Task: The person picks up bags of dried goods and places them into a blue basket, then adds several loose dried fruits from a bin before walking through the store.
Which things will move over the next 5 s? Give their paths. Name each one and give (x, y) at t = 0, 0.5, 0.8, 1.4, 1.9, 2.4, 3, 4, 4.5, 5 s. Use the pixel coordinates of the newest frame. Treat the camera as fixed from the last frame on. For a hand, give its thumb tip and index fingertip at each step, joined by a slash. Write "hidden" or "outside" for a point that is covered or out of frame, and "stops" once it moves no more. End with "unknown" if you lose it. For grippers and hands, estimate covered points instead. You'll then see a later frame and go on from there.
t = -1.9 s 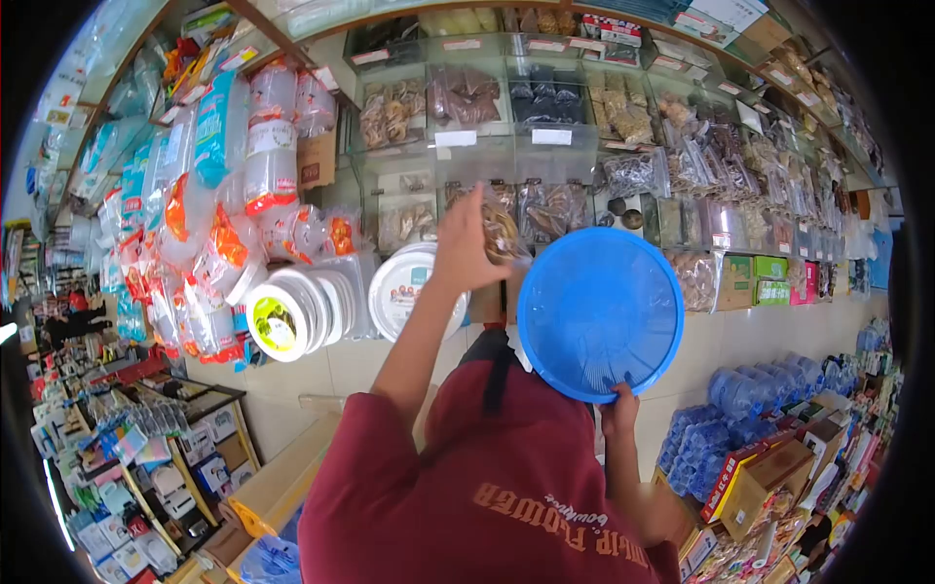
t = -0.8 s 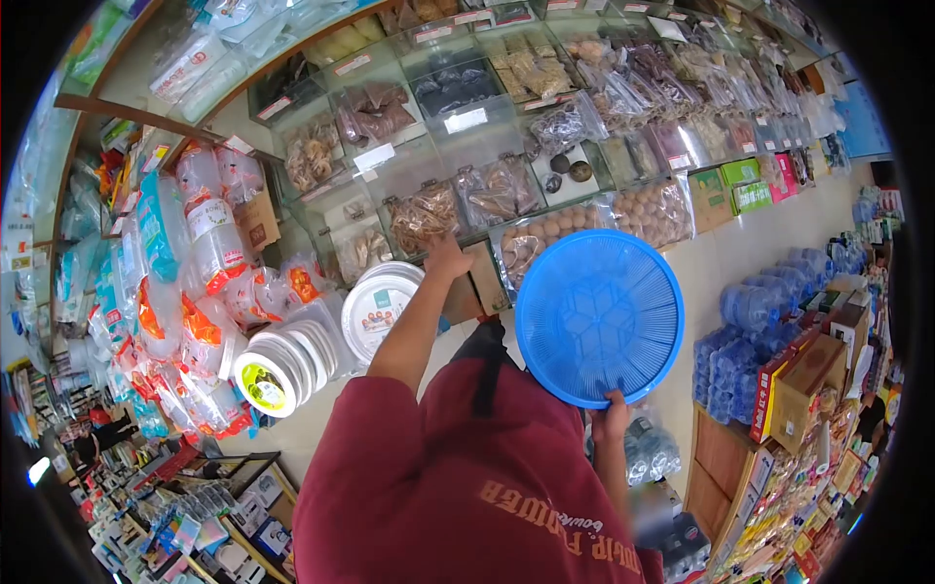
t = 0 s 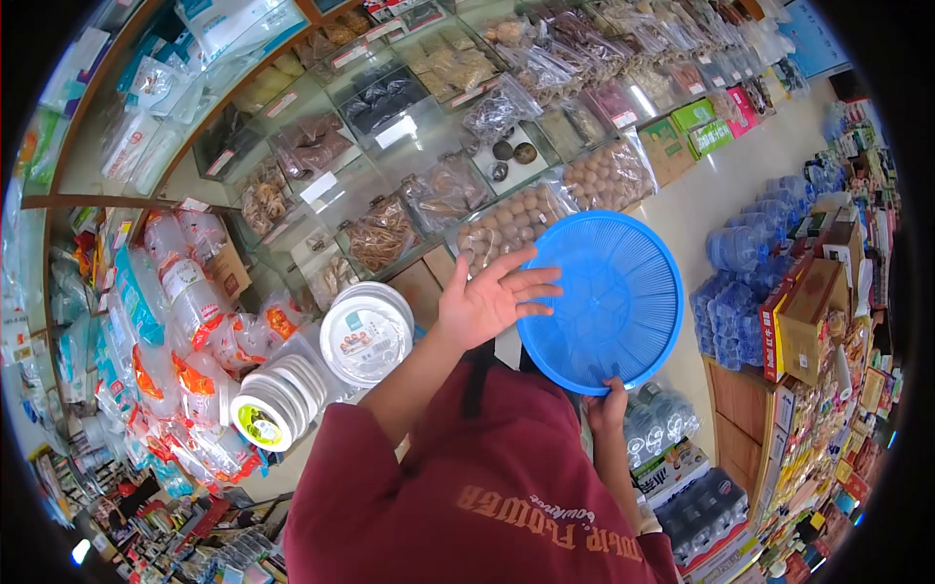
blue plastic basket: (600, 302) (630, 293) (658, 278) (729, 317) (773, 177) (790, 161) (808, 147) (823, 124) (810, 89) (806, 84)
left hand: (458, 252)/(534, 249) (611, 293)/(630, 275) (691, 285)/(678, 285) (753, 270)/(751, 265) (740, 109)/(741, 124) (765, 115)/(761, 123) (781, 112)/(784, 120) (811, 95)/(811, 93) (800, 64)/(792, 62) (802, 68)/(791, 62)
right hand: (607, 378)/(606, 360) (635, 366)/(631, 348) (669, 340)/(663, 328) (715, 334)/(706, 322) (782, 237)/(776, 229) (793, 209)/(781, 199) (816, 187)/(805, 175) (827, 166)/(818, 161) (825, 132)/(819, 126) (817, 108)/(810, 101)

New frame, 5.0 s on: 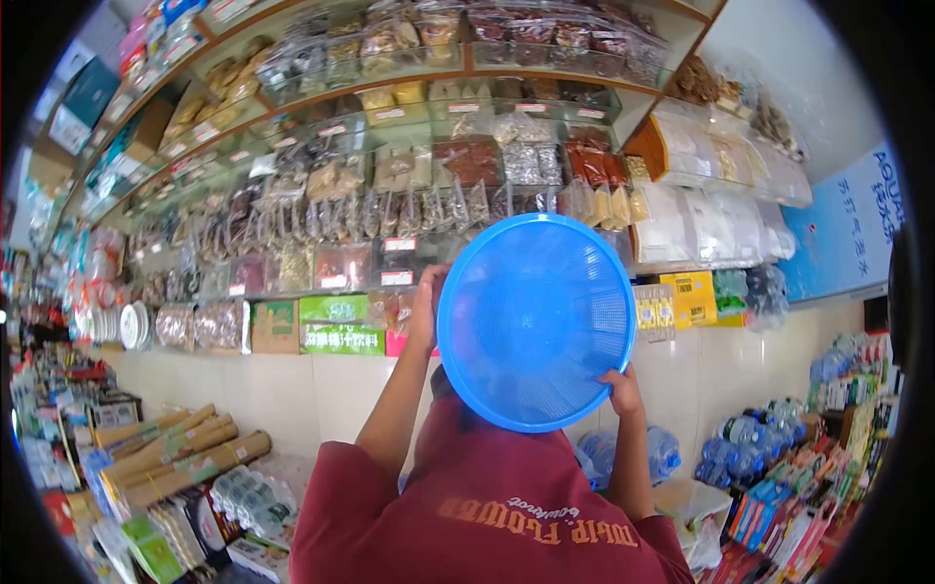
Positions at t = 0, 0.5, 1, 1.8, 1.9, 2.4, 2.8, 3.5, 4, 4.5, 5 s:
blue plastic basket: (536, 321) (496, 377) (415, 394) (289, 411) (282, 415) (230, 422) (212, 406) (171, 376) (152, 377) (131, 379) (123, 364)
left hand: (428, 283)/(451, 267) (372, 397)/(390, 366) (320, 385)/(330, 372) (249, 419)/(251, 406) (247, 429)/(245, 411) (197, 425)/(195, 424) (186, 413)/(188, 412) (151, 377)/(152, 376) (136, 378)/(133, 377) (118, 388)/(116, 389) (111, 370)/(109, 372)
right hand: (602, 377)/(599, 357) (604, 303)/(566, 316) (459, 323)/(452, 310) (237, 363)/(251, 340) (228, 383)/(238, 360) (197, 407)/(200, 392) (180, 389)/(182, 375) (145, 357)/(150, 347) (131, 359)/(138, 347) (113, 369)/(117, 357) (107, 351)/(112, 341)

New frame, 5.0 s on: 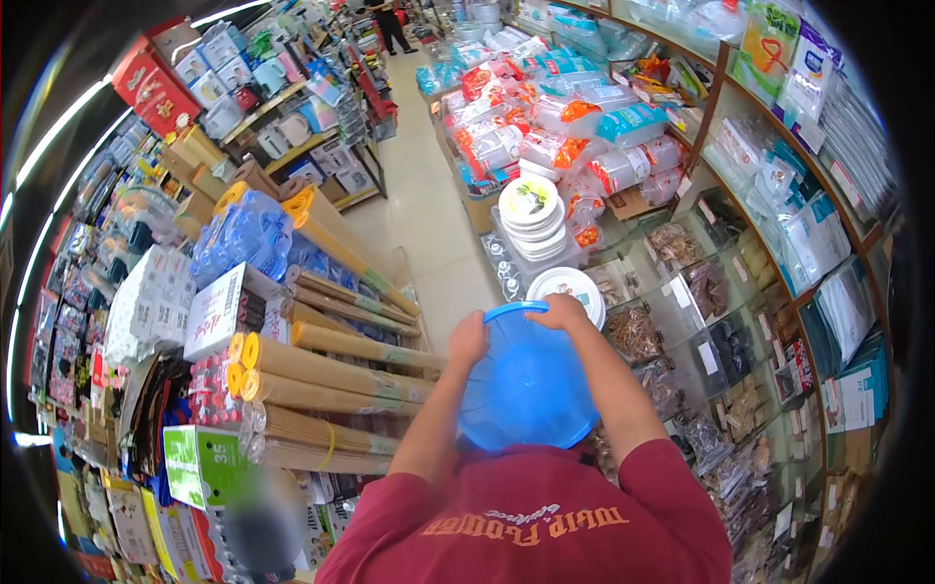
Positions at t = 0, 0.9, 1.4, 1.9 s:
blue plastic basket: (526, 380) (592, 419) (590, 458) (637, 464)
left hand: (487, 326)/(481, 319) (628, 368)/(633, 362) (643, 423)/(650, 418) (686, 421)/(697, 415)
right hand: (529, 319)/(546, 310) (650, 407)/(657, 418) (651, 469)/(651, 484) (697, 470)/(699, 483)

